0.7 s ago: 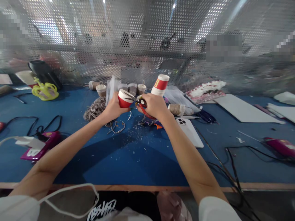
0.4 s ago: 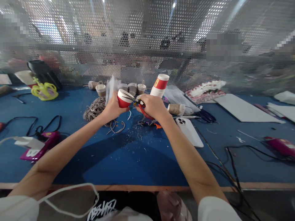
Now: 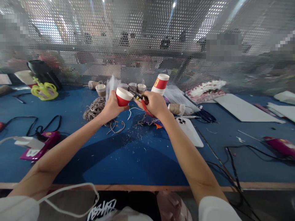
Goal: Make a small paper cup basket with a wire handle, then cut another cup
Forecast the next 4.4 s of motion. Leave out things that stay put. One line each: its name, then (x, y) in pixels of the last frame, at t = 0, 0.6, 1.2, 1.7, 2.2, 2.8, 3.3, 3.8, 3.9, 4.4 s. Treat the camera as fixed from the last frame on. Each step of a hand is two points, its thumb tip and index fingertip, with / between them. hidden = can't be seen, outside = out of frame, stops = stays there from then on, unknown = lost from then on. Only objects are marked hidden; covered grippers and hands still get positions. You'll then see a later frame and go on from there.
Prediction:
red and black handled scissors: (140, 99) (138, 101) (137, 101) (138, 101) (137, 102) (137, 102) (136, 102) (136, 103) (140, 100) (145, 99)

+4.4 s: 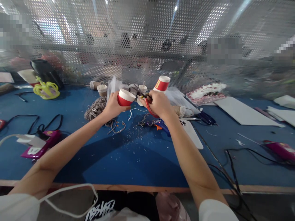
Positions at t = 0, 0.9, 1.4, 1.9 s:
red and black handled scissors: (147, 100) (139, 102) (139, 103) (141, 100)
right hand: (140, 98)/(146, 100) (139, 104)/(143, 100) (144, 102)/(141, 102) (141, 103)/(144, 100)

